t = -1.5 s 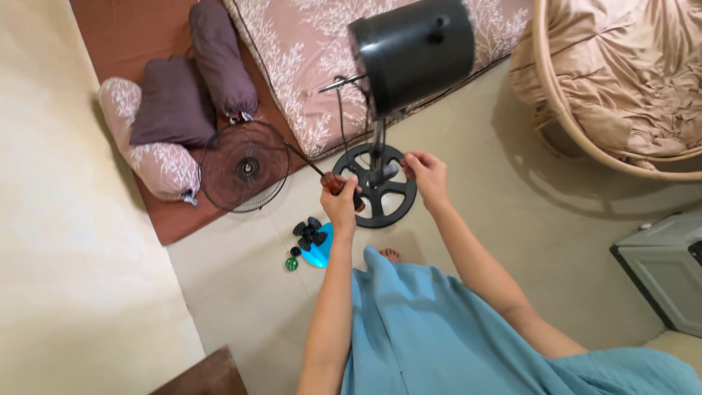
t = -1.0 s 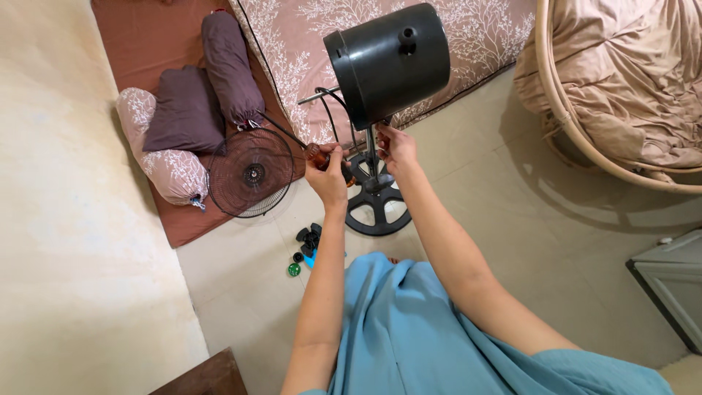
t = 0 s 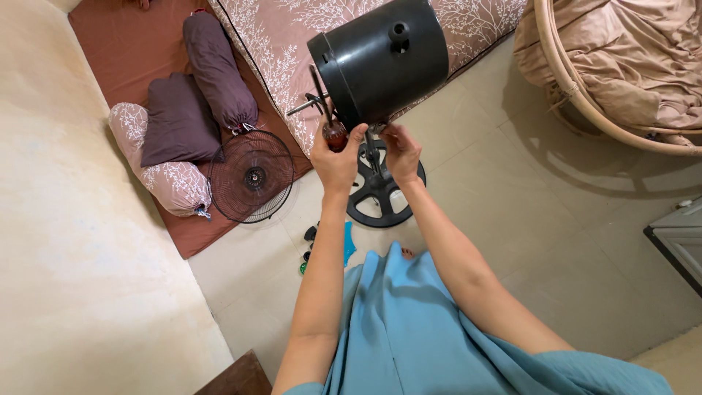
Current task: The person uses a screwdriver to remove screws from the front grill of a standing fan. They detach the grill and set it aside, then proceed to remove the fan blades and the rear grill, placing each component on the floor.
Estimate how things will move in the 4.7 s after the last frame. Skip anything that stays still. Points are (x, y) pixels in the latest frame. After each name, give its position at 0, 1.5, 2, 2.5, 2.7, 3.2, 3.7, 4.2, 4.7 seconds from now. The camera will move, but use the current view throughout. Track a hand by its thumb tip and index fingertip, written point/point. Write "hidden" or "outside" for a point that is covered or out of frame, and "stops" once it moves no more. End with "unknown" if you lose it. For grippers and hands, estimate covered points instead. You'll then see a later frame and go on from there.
screwdriver with orange and black handle: (333, 132) (345, 124) (347, 126) (361, 209) (409, 235) (437, 182) (407, 73) (405, 38) (438, 58)
bolt with black knob: hidden (383, 126) (384, 131) (419, 194) (433, 218) (457, 185) (424, 66) (419, 37) (450, 63)
left hand: (364, 125)/(332, 103) (376, 117)/(345, 92) (378, 121)/(348, 97) (376, 199)/(369, 199) (424, 230)/(416, 213) (452, 191)/(452, 185) (418, 79)/(415, 76) (418, 37)/(417, 40) (447, 61)/(446, 62)
right hand: (387, 135)/(386, 130) (382, 131)/(383, 125) (380, 140)/(380, 134) (423, 204)/(424, 191) (437, 218)/(437, 208) (463, 193)/(460, 185) (431, 64)/(430, 58) (470, 54)/(473, 52) (533, 115)/(542, 110)

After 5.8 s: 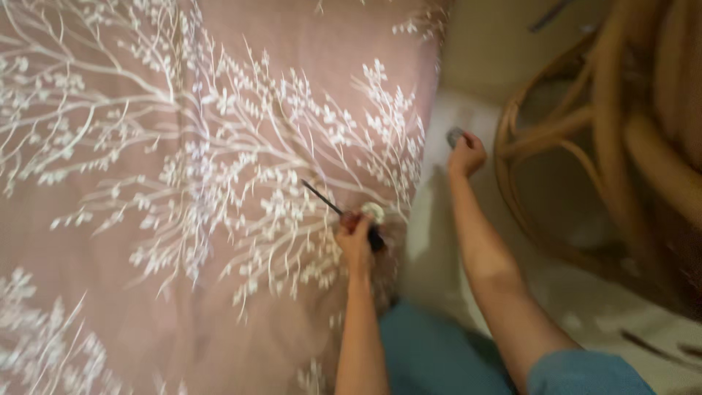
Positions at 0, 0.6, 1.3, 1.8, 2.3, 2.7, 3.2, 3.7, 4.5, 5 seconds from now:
screwdriver with orange and black handle: (349, 219) outside outside outside outside outside outside outside outside outside
bolt with black knob: (373, 212) outside outside outside outside outside outside outside stops
round metal washer: (455, 137) (299, 393) outside outside outside outside outside outside stops
left hand: (367, 216)/(360, 213) outside outside outside outside outside outside outside outside outside
right hand: (466, 134)/(466, 128) (277, 382)/(273, 388) outside outside outside outside outside outside outside outside

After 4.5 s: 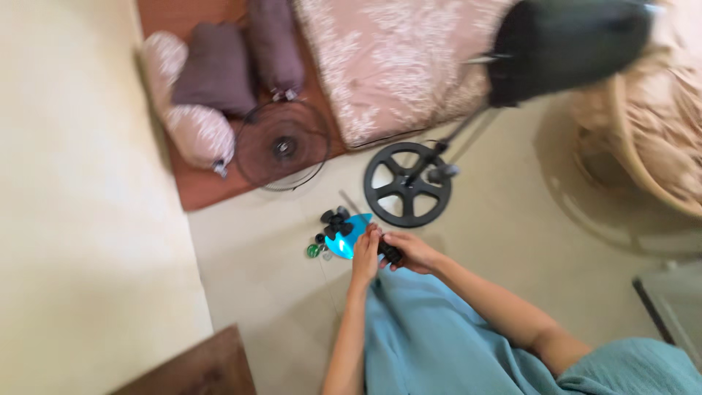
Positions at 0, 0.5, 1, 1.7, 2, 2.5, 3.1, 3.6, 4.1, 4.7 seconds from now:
screwdriver with orange and black handle: (378, 240) (528, 197) (536, 154) (543, 62) (541, 57) (525, 48) (526, 48) (528, 46) (537, 36) (540, 30)
left hand: (373, 235)/(377, 230) (455, 126)/(460, 118) (458, 68)/(462, 54) outside outside outside outside outside outside outside
right hand: (389, 236)/(379, 239) (540, 208)/(524, 207) (556, 164)/(566, 151) (562, 85)/(580, 79) (551, 81)/(578, 76) (535, 70)/(560, 65) (535, 73)/(559, 66) (537, 65)/(553, 68) (556, 63)/(584, 48) (573, 56)/(591, 43)

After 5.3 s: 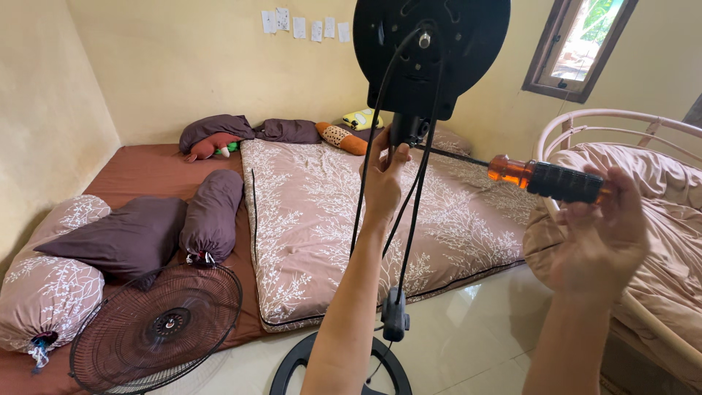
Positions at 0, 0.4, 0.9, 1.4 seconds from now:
left hand: (406, 145)/(397, 127) (404, 144)/(393, 125) (405, 144)/(395, 131) (413, 146)/(411, 139)
right hand: (579, 198)/(620, 170) (584, 196)/(618, 165) (570, 195)/(610, 169) (550, 203)/(595, 192)

